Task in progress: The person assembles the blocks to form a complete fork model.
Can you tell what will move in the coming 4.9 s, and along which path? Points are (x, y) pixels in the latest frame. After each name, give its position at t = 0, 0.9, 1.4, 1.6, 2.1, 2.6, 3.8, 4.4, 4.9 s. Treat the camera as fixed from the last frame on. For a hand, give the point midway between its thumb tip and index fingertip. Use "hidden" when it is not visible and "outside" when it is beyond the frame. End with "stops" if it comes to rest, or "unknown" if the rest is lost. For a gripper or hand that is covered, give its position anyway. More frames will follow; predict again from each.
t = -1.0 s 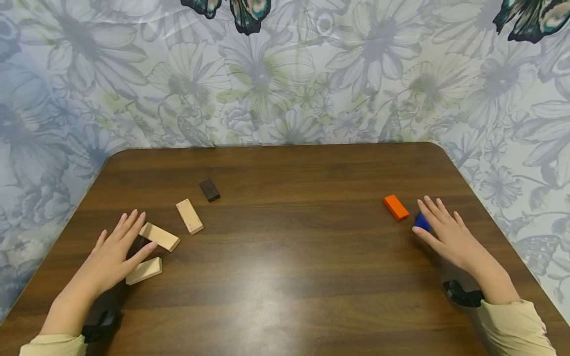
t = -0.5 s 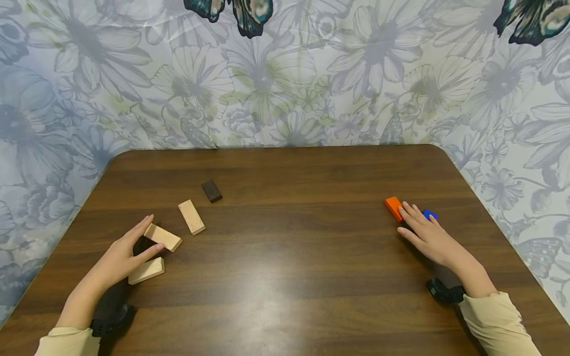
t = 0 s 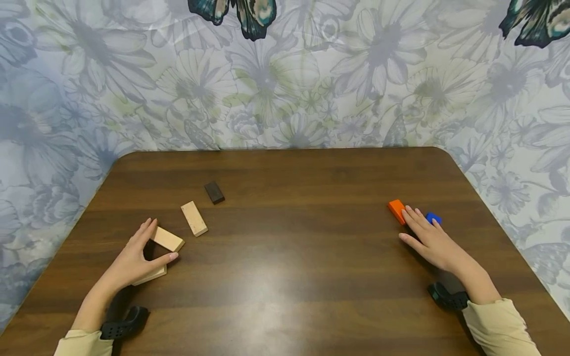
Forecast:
light wooden block: (167, 239) (168, 238) (170, 238) (170, 239) (175, 235) (198, 227) (302, 219) (300, 223) (300, 223)
left hand: (158, 235) (163, 234) (164, 234) (164, 234) (168, 230) (194, 224) (299, 219) (297, 223) (297, 223)

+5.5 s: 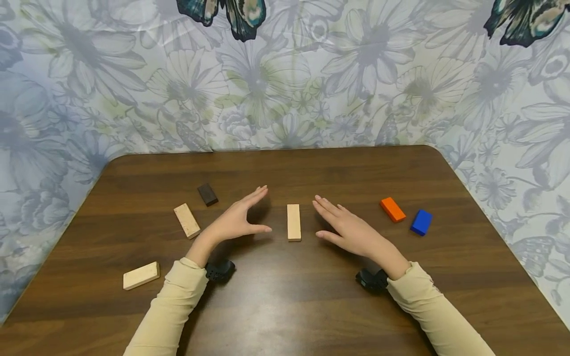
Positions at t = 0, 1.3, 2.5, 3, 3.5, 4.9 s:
light wooden block: (187, 221) (189, 219) (177, 212) (175, 213) (196, 197) (291, 195)
left hand: (262, 209) (185, 216) (160, 219) (157, 217) (178, 202) (274, 194)
right hand: (308, 218) (287, 229) stops

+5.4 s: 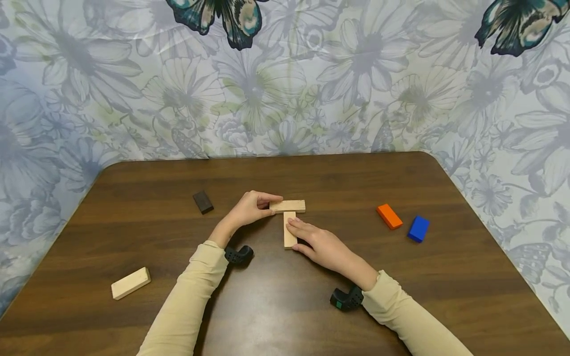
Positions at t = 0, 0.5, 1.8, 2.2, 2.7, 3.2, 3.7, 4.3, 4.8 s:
light wooden block: (131, 283) (131, 283) (131, 283) (131, 283) (131, 283) (131, 283) (131, 283) (130, 279) (132, 259)
left hand: (271, 205) (272, 207) (263, 200) (226, 203) (146, 241) (115, 268) (106, 280) (116, 278) (118, 262)

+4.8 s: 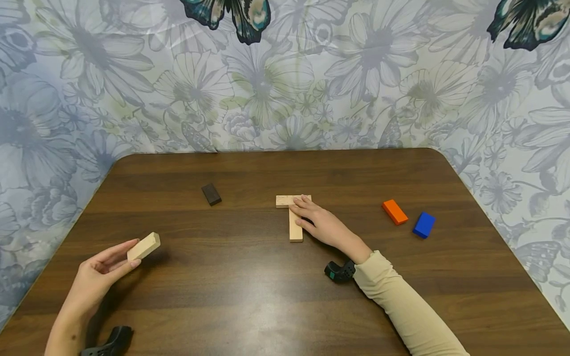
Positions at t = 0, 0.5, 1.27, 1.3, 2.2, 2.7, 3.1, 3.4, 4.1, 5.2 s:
light wooden block: (143, 248) (186, 230) (251, 225) (254, 226) (292, 256) (292, 256) (293, 257) (296, 255) stops
left hand: (130, 251) (172, 229) (237, 218) (241, 219) (284, 238) (281, 239) (287, 251) (290, 249) (291, 248) (292, 225)

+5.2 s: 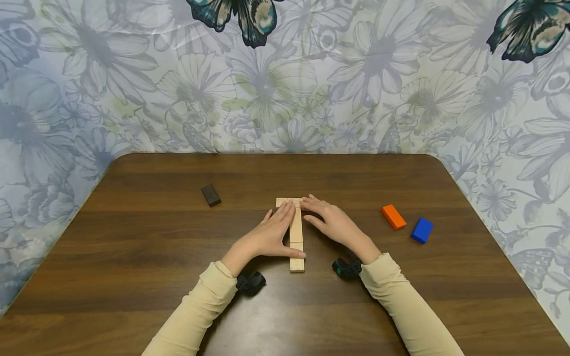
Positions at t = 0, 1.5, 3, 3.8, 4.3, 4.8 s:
orange block: (394, 217) (392, 216) (312, 184) (311, 187) stops
right hand: (297, 210) (383, 215) (305, 184) (306, 183) (305, 186) (309, 182)

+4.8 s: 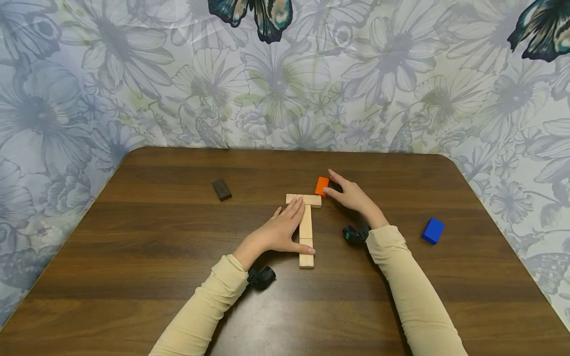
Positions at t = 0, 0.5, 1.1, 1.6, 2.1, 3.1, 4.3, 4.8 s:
blue block: (433, 230) (433, 230) (434, 230) (429, 230) (424, 226) (317, 173) (303, 185) (303, 186)
right hand: (319, 180) (366, 189) (425, 221) (420, 226) (417, 216) (311, 162) (293, 176) (293, 178)

